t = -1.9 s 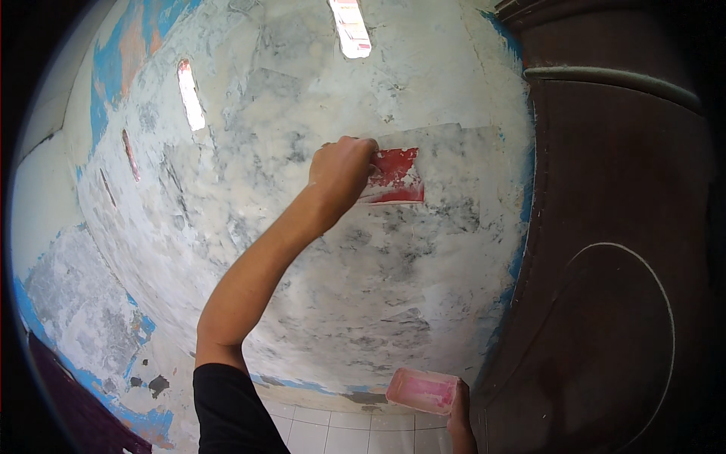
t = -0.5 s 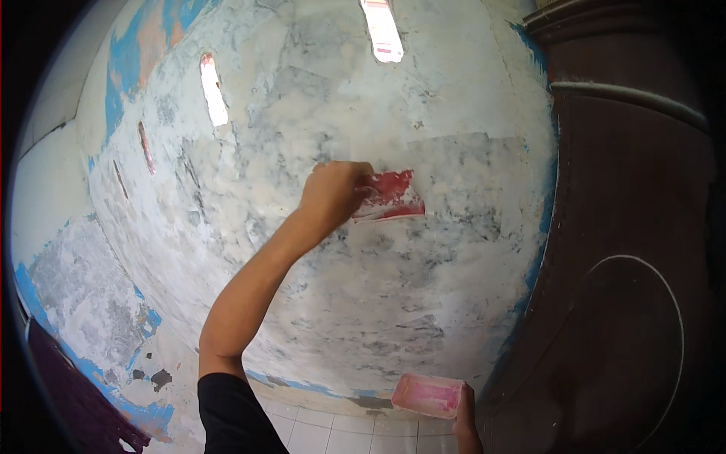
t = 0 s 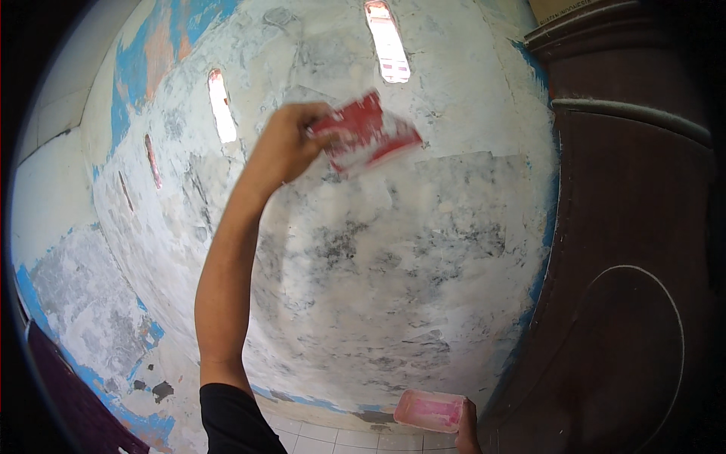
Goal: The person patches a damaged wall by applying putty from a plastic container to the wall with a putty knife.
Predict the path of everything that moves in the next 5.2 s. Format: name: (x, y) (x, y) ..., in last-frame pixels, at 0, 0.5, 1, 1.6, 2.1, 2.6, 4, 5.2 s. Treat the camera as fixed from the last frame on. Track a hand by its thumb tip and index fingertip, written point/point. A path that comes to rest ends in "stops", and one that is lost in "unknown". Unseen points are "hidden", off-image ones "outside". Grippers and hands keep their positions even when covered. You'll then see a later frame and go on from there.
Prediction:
red plastic putty knife: (365, 133) (344, 78) (329, 99) (422, 223) (367, 124) (340, 62) (384, 255) (356, 419)
pink plastic putty container: (430, 412) (431, 409) (435, 402) (438, 409) (435, 414) (434, 423) (424, 426) (358, 426)
left hand: (337, 136)/(332, 127) (324, 88)/(316, 77) (306, 105)/(301, 97) (401, 219)/(401, 214) (341, 118)/(332, 108) (312, 69)/(327, 48) (362, 286)/(373, 263) (341, 425)/(354, 419)
right hand: (467, 401)/(461, 398) (468, 401)/(463, 398) (472, 392)/(466, 390) (475, 399)/(469, 397) (472, 404)/(465, 402) (465, 411)/(458, 409) (451, 423)/(448, 419) (394, 421)/(391, 414)

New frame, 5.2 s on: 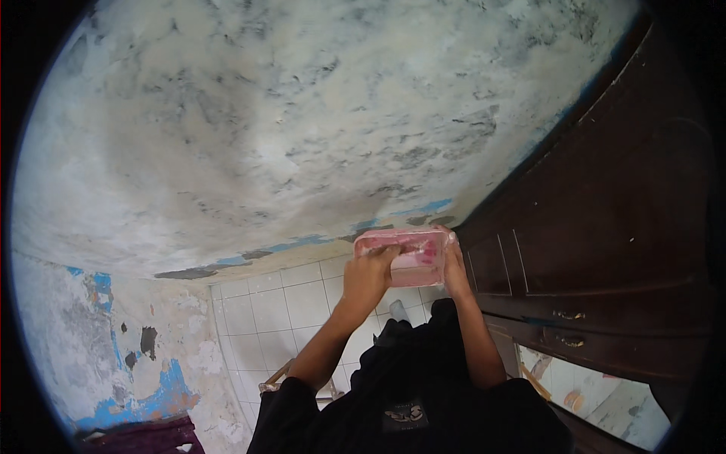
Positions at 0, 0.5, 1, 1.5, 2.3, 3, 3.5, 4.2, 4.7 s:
red plastic putty knife: (406, 249) (415, 264) (409, 268) (412, 258) (461, 179) hidden hidden (594, 14) hidden
pink plastic putty container: (402, 258) (399, 260) (407, 260) (415, 264) (453, 231) (475, 217) (480, 228) (488, 237) (489, 241)
left hand: (390, 265)/(404, 250) (399, 271)/(414, 259) (396, 274)/(409, 266) (394, 265)/(401, 256) (446, 183)/(449, 170) unknown
right hand: (451, 237)/(435, 228) (449, 239)/(431, 232) (456, 243)/(440, 234) (464, 245)/(446, 236) (496, 216)/(479, 210) (514, 202)/(498, 199) (517, 212)/(502, 208) (523, 222)/(509, 216) (524, 225)/(510, 220)

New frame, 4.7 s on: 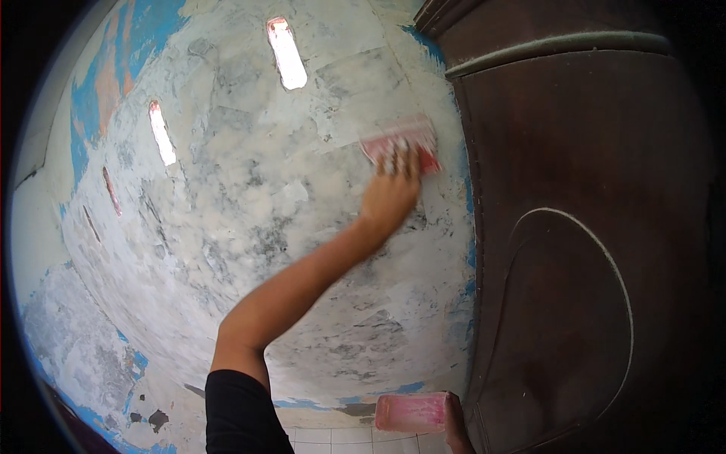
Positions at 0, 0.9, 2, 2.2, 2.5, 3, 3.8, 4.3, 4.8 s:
red plastic putty knife: (402, 146) (369, 104) (345, 125) (346, 139) (389, 157) (429, 191) (391, 111) (393, 103) (349, 38)
left hand: (399, 169)/(412, 138) (381, 140)/(385, 105) (351, 167)/(347, 125) (356, 173)/(350, 140) (389, 185)/(387, 151) (430, 217)/(435, 187) (372, 113)/(369, 100) (371, 93)/(367, 79) (333, 35)/(327, 24)

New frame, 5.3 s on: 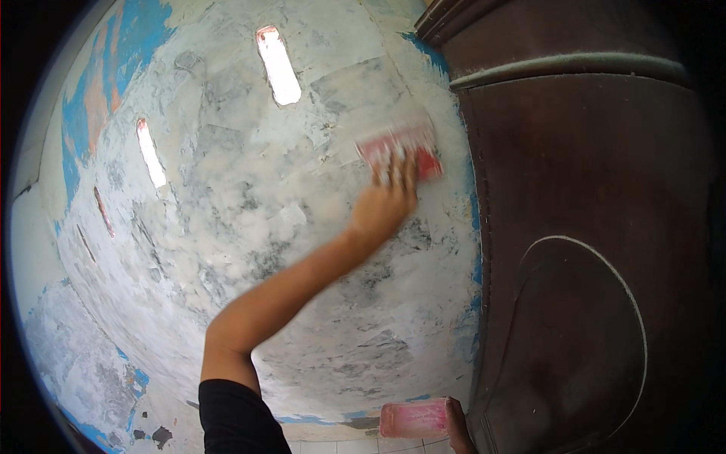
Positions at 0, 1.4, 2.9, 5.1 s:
red plastic putty knife: (400, 151) (394, 251) (443, 435) (433, 409)
pink plastic putty container: (416, 418) (433, 427) (437, 427) (449, 416)
left hand: (391, 187)/(410, 156) (369, 276)/(387, 254) (423, 440)/(437, 432) (422, 418)/(428, 410)
right hand: (448, 402)/(444, 398) (472, 411)/(464, 408) (480, 407)/(466, 401) (486, 398)/(476, 395)

